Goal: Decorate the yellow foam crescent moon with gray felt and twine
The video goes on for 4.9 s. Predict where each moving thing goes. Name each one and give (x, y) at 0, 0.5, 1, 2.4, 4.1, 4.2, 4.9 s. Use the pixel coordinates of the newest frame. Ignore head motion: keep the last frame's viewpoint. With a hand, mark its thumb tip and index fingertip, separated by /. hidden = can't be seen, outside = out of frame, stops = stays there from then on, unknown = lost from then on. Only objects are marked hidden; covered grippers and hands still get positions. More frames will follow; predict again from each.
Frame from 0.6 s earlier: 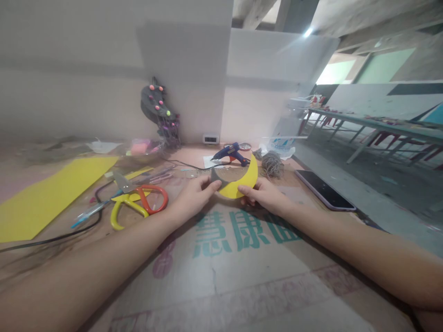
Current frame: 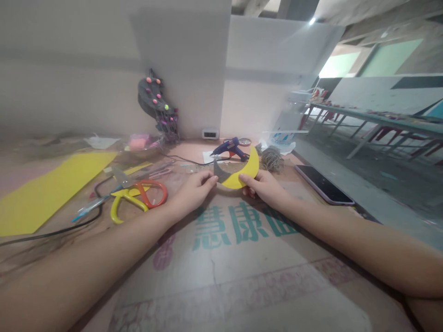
yellow foam crescent moon with gray wrapped tip: (241, 178) (241, 177) (242, 177) (240, 180) (231, 195) (236, 190) (239, 172)
small thread snips: (160, 172) (160, 172) (160, 172) (160, 172) hidden (151, 144) (253, 189)

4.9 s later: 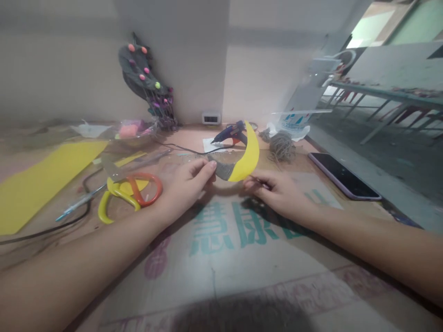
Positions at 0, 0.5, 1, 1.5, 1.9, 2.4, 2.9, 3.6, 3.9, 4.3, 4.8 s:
yellow foam crescent moon with gray wrapped tip: (244, 164) (251, 164) (242, 159) (241, 161) (244, 160) (244, 156) (246, 153) (240, 158) (240, 164) stops
small thread snips: (260, 182) (272, 162) (265, 167) (245, 189) (244, 189) (247, 189) (245, 194) (241, 202) (243, 188) (240, 190) (240, 190)
left hand: (216, 163)/(211, 182) (225, 177)/(217, 191) (225, 175)/(217, 189) (225, 175)/(216, 188) (227, 176)/(219, 189) (228, 178)/(221, 189) (228, 180)/(226, 188) (225, 176)/(218, 188) (225, 179)/(218, 192) stops
right hand: (245, 186)/(245, 193) (255, 165)/(264, 174) (268, 163)/(257, 176) (246, 195)/(239, 188) (244, 192)/(238, 194) (246, 186)/(243, 199) (246, 185)/(248, 200) (246, 204)/(235, 191) (247, 193)/(241, 185) stops

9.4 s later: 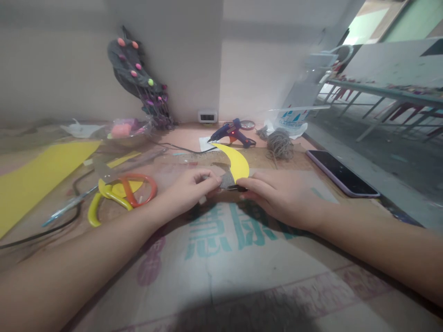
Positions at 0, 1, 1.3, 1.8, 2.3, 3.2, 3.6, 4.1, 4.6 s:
yellow foam crescent moon with gray wrapped tip: (238, 166) (238, 168) (239, 169) (238, 167) (237, 167) (239, 165) (239, 160) (246, 166) (235, 186)
small thread snips: (238, 189) (238, 190) (238, 192) (238, 189) (239, 190) (247, 190) (257, 175) (274, 156) (267, 197)
left hand: (223, 179)/(214, 193) (223, 181)/(213, 195) (223, 180)/(213, 195) (223, 180)/(214, 195) (223, 179)/(213, 194) (225, 179)/(215, 194) (224, 178)/(215, 192) (230, 191)/(223, 201) (221, 168)/(221, 176)
right hand: (245, 193)/(239, 185) (244, 196)/(239, 190) (245, 199)/(239, 190) (245, 195)/(238, 186) (245, 195)/(238, 187) (242, 198)/(235, 188) (248, 184)/(252, 173) (255, 161)/(252, 159) (254, 199)/(246, 199)

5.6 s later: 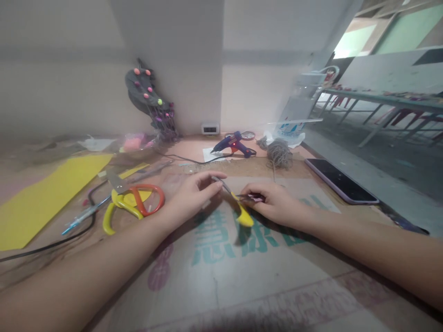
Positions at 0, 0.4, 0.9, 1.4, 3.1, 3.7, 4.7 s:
yellow foam crescent moon with gray wrapped tip: (241, 211) (247, 197) (247, 201) (241, 185) (250, 190) (230, 177) (228, 179)
small thread snips: (252, 197) (251, 182) (271, 153) (286, 189) (188, 168) stops
blue hot glue gun: (232, 144) (232, 144) (232, 144) (232, 144) (239, 133) (280, 158) (269, 175)
gray twine strand: hidden hidden (253, 181) (252, 201) (241, 220) (230, 184) (234, 192)
left hand: (224, 184)/(225, 180) (223, 177)/(221, 184) (228, 192)/(228, 185) (223, 186)/(224, 182) (228, 188)/(227, 192) (216, 175)/(215, 181) (218, 176)/(217, 181)
right hand: (247, 202)/(242, 204) (253, 201)/(251, 207) (269, 170)/(259, 171) (277, 192)/(253, 184) (236, 144)/(239, 147) (265, 168)/(265, 171) (255, 185)/(259, 189)

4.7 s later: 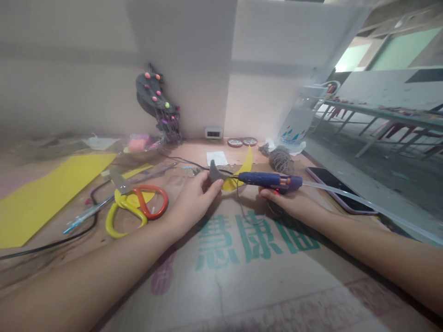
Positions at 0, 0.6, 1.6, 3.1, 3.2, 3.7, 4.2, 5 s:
yellow foam crescent moon with gray wrapped tip: (233, 184) (233, 184) (234, 183) (246, 184) (243, 181) (238, 177) (248, 195) (259, 201)
blue hot glue gun: (273, 182) (273, 182) (273, 182) (235, 148) stops
gray twine strand: (239, 197) (240, 197) (239, 197) (244, 208) (242, 209) (237, 191) (253, 178) (249, 182)
left hand: (224, 181)/(221, 185) (223, 180)/(223, 182) (224, 181)/(224, 182) (227, 184)/(226, 189) (225, 181)/(224, 187) (224, 179)/(220, 183) (232, 188)/(225, 199) (235, 197)/(234, 201)
right hand: (259, 191)/(262, 195) (258, 191)/(265, 197) (258, 188)/(268, 195) (235, 156)/(236, 150) (244, 155)/(244, 149) (245, 200)/(252, 199) (268, 170)/(261, 173) (256, 179)/(247, 173)

